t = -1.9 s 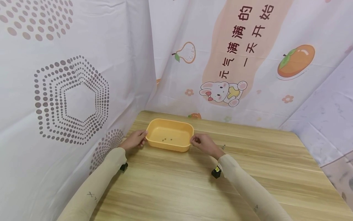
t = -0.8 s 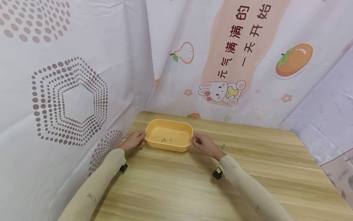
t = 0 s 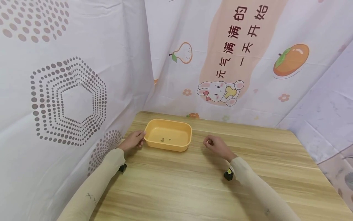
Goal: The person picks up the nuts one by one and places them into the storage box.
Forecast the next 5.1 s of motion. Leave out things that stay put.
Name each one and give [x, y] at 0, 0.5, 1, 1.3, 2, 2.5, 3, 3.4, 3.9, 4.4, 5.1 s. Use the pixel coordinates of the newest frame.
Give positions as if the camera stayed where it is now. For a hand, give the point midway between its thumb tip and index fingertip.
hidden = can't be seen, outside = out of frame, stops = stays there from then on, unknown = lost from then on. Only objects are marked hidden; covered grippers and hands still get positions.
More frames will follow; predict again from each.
right hand: [203, 144] [214, 146] [220, 147] stops

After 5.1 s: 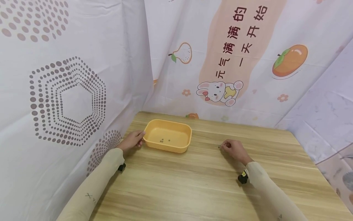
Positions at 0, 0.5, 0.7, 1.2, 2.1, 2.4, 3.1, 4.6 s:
small metal nut: [222, 145] [220, 145] [219, 144] [217, 144] [213, 143] [211, 143] [207, 143] [198, 142]
right hand: [221, 148] [220, 147] [219, 146] [217, 146] [213, 145] [211, 145] [206, 144] [197, 144]

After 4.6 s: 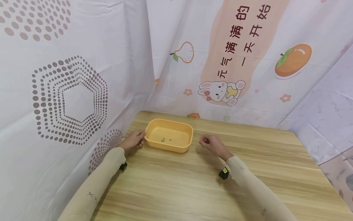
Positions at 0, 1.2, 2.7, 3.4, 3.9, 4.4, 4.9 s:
right hand: [198, 144] [191, 143] [194, 144] [208, 144] [216, 144] [221, 146] [223, 145]

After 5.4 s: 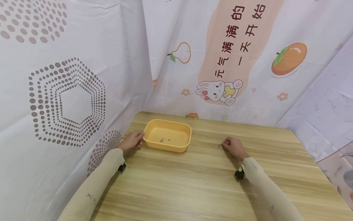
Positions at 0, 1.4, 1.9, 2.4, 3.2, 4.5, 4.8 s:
small metal nut: [222, 144] [222, 144] [220, 143] [218, 142] [213, 141] [206, 141] [204, 141]
right hand: [223, 145] [222, 146] [220, 144] [218, 143] [213, 142] [204, 143] [203, 143]

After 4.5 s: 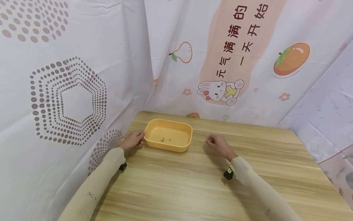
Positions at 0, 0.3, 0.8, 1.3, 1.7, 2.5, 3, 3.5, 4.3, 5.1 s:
small metal nut: [206, 141] [204, 141] [201, 141] [197, 141] [194, 142] [192, 141] [191, 140] [189, 141] hidden hidden
right hand: [205, 143] [203, 143] [200, 143] [196, 143] [193, 144] [191, 143] [190, 142] [188, 142] [192, 143] [211, 145]

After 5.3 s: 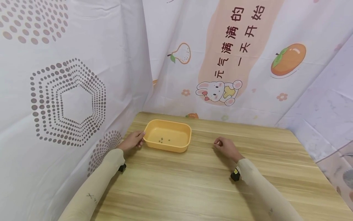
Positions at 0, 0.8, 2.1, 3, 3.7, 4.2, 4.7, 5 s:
small metal nut: hidden [219, 146] [219, 147] [217, 147] [216, 145] [213, 144] [209, 143] [208, 143]

